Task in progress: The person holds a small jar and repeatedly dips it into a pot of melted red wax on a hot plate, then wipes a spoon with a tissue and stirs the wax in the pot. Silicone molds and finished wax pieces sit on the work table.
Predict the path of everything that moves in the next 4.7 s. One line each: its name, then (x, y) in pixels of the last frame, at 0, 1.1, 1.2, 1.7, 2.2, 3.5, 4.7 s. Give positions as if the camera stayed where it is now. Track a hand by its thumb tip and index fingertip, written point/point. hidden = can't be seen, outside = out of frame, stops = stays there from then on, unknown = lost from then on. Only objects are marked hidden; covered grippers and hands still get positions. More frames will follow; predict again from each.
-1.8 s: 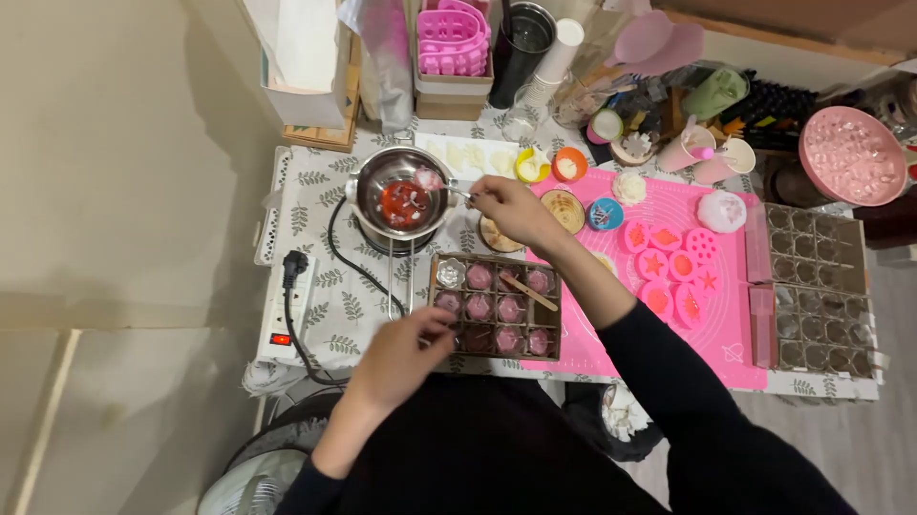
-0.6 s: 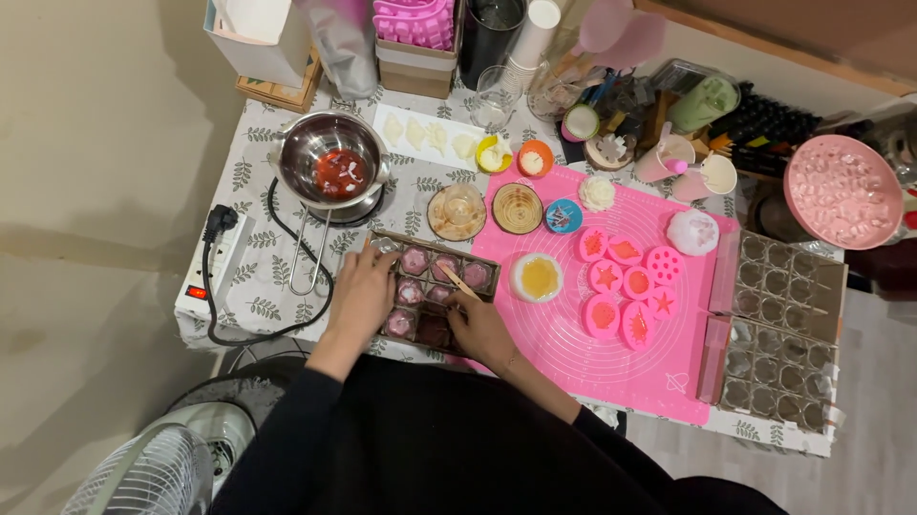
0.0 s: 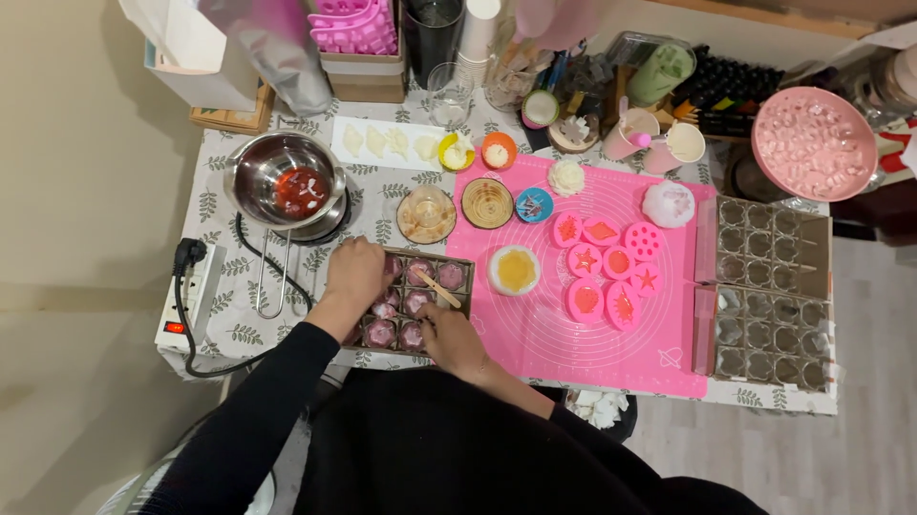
small glass jar of pink wax: (390, 267) (339, 245) (321, 243) (269, 230) (227, 251) (211, 230) (183, 199)
metal spoon: hidden hidden hidden hidden (378, 239) (225, 218) (155, 158)
left hand: (390, 279)/(369, 262) (322, 264)/(332, 225) (301, 251)/(323, 219) (237, 220)/(288, 208) (263, 266)/(235, 225) (236, 255)/(226, 220) (218, 218)/(205, 187)
right hand: (426, 324)/(420, 315) (418, 321)/(415, 315) (418, 322)/(416, 315) (423, 319)/(419, 314) (412, 261)/(402, 244) (267, 228)/(262, 218) (165, 125)/(181, 162)

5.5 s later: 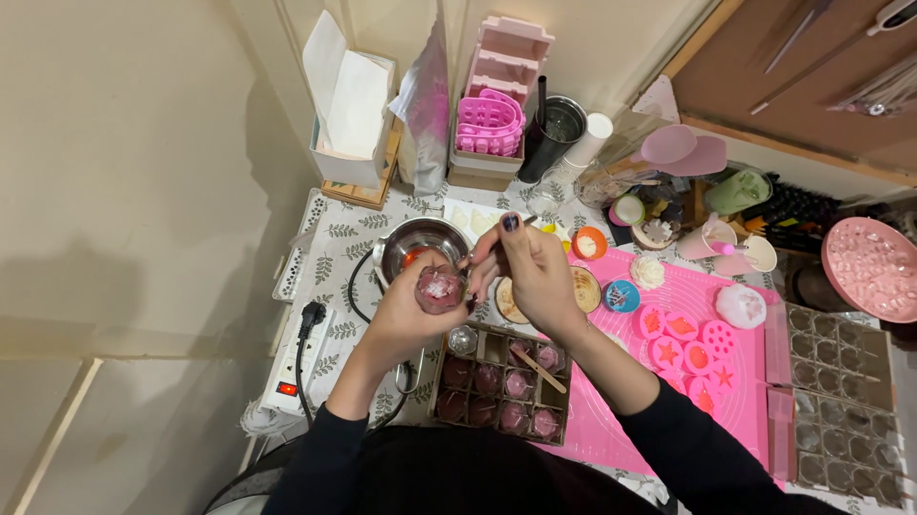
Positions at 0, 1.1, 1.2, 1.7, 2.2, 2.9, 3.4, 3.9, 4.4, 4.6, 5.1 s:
small glass jar of pink wax: (438, 290) (425, 278) (411, 281) (409, 283) (417, 292) (429, 293) (430, 287) (412, 273) (395, 270) (396, 271) (408, 275)
metal spoon: (479, 257) (474, 244) (477, 236) (464, 241) (459, 250) (469, 256) (465, 254) (466, 243) (448, 273) (470, 246) (445, 256)
left hand: (464, 311)/(452, 286) (455, 295)/(444, 272) (442, 294)/(425, 272) (434, 301)/(414, 265) (440, 321)/(432, 292) (449, 322)/(441, 296) (450, 314)/(438, 289) (429, 295)/(411, 266) (416, 289)/(397, 254) (418, 291)/(404, 253) (433, 296)/(414, 266)
right hand: (513, 221)/(479, 261) (511, 200)/(487, 229) (523, 196)/(497, 220) (499, 208)/(469, 236) (469, 231)/(457, 268) (488, 219)/(468, 255) (481, 215)/(465, 250) (497, 203)/(475, 229) (465, 282)/(452, 273) (501, 239)/(483, 243) (471, 244)/(461, 256)

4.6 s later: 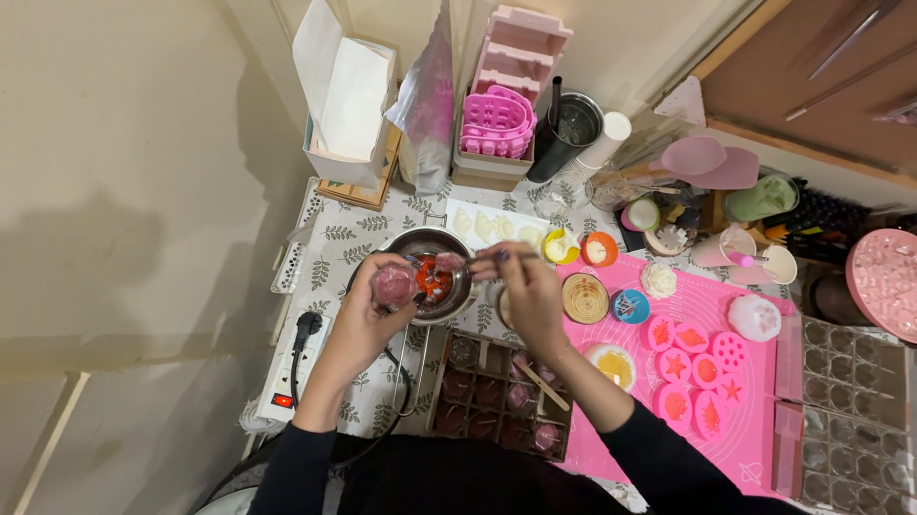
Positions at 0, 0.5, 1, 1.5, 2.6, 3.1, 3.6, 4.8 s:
small glass jar of pink wax: (394, 286) (406, 292) (426, 300) (422, 293) (382, 282) (408, 282) (416, 286) (434, 287)
metal spoon: (473, 260) (447, 284) (458, 275) (465, 269) (457, 274) (451, 282) (451, 279) (455, 286)
left hand: (417, 308)/(403, 267) (433, 314)/(413, 282) (446, 323)/(432, 297) (446, 315)/(422, 287) (406, 299)/(376, 265) (430, 302)/(407, 262) (432, 309)/(420, 271) (444, 309)/(434, 269)
right hand: (506, 254)/(487, 256) (475, 273)/(464, 283) (487, 244)/(468, 275) (487, 236)/(465, 265) (482, 271)/(466, 279) (458, 272)/(444, 281) (470, 269)/(451, 283) (474, 297)/(459, 288)

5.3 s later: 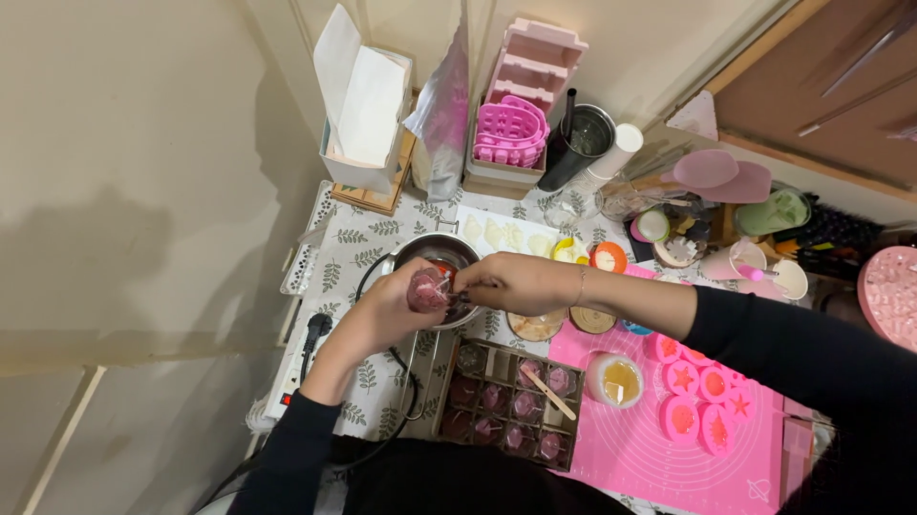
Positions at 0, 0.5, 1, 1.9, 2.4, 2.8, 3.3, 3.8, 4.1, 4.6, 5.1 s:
small glass jar of pink wax: (428, 292) (423, 290) (418, 278) (413, 284) (405, 303) (400, 303) (411, 295) (428, 292) (431, 289) (424, 293) (412, 292)
metal spoon: (456, 293) (452, 293) (442, 274) (450, 264) (472, 278) (466, 278) (465, 289) (451, 303) (449, 294) (448, 300) (460, 293)
left hand: (444, 314)/(438, 286) (442, 313)/(439, 289) (440, 295)/(428, 276) (434, 302)/(426, 267) (430, 320)/(424, 287) (430, 324)/(419, 290) (427, 311)/(415, 273) (445, 312)/(431, 268) (446, 308)/(430, 267) (442, 316)/(434, 277) (430, 313)/(416, 273)
right hand: (470, 300)/(458, 303) (468, 296)/(456, 303) (455, 282)/(458, 277) (466, 267)/(470, 267) (484, 282)/(489, 280) (484, 290)/(478, 277) (484, 308)/(471, 296) (466, 321)/(460, 312) (460, 307)/(457, 303) (461, 304)/(448, 306) (480, 298)/(467, 310)

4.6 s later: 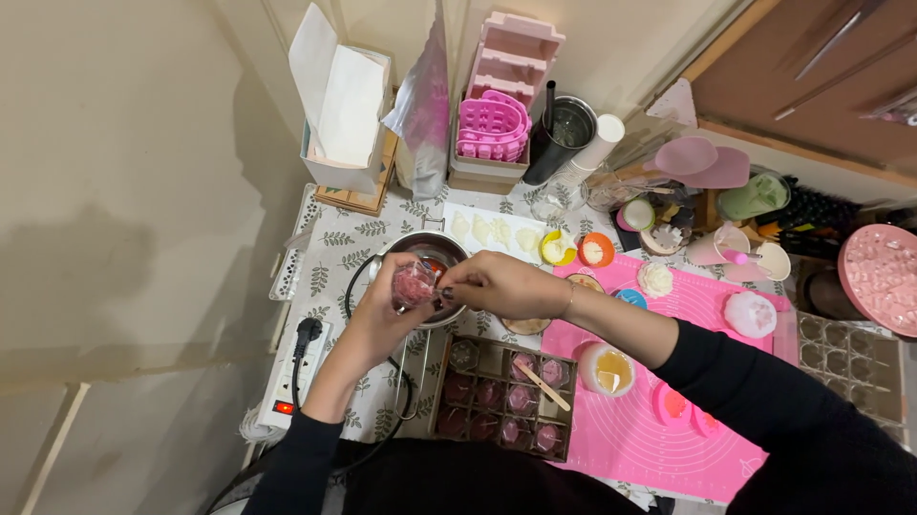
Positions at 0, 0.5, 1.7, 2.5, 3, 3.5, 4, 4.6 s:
small glass jar of pink wax: (413, 286) (400, 285) (376, 296) (370, 297) (372, 303) (379, 303) (383, 299) (389, 296)
metal spoon: (437, 292) (449, 284) (455, 294) (455, 303) (456, 304) (468, 291) (465, 292) (460, 295)
left hand: (432, 308)/(422, 270) (420, 305)/(403, 267) (393, 314)/(367, 272) (391, 316)/(364, 277) (396, 321)/(368, 282) (400, 320)/(375, 279) (404, 320)/(380, 276) (407, 315)/(389, 275)
right hand: (450, 295)/(437, 298) (468, 288)/(456, 301) (467, 311)/(470, 312) (463, 330)/(470, 324) (465, 330)/(471, 323) (483, 312)/(467, 304) (487, 307)/(476, 309) (477, 303)/(468, 304)

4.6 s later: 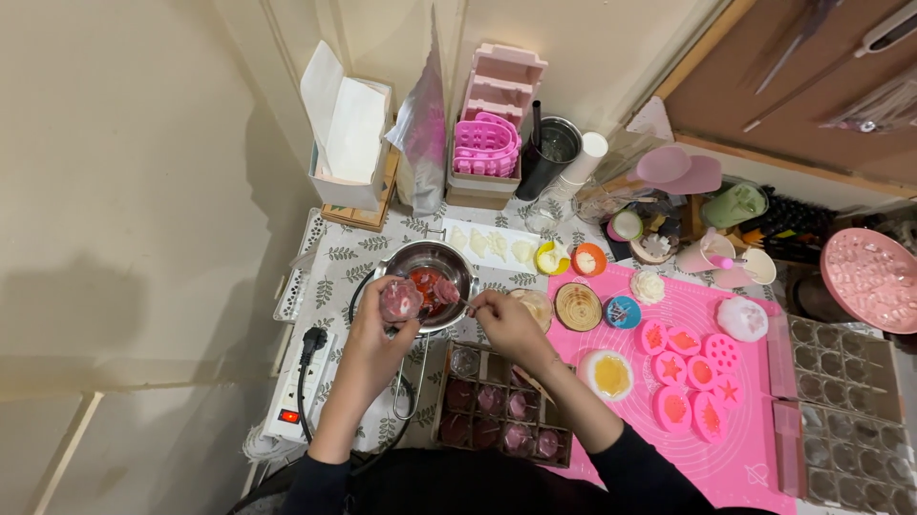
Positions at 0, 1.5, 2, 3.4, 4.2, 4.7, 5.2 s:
small glass jar of pink wax: (398, 300) (410, 294) (403, 295) (407, 282) (376, 290) (387, 294) (401, 306)
metal spoon: (464, 302) (445, 307) (429, 309) (426, 298) (459, 291) (456, 293) (444, 296)
left hand: (416, 318)/(398, 280) (430, 312)/(416, 273) (424, 311)/(405, 270) (422, 294)/(410, 264) (397, 303)/(379, 270) (407, 307)/(392, 269) (420, 318)/(405, 285)
right hand: (481, 309)/(472, 311) (462, 317)/(455, 330) (450, 318)/(440, 325) (439, 310)/(430, 321) (470, 310)/(472, 298) (475, 307)/(462, 315) (463, 302)/(454, 296)

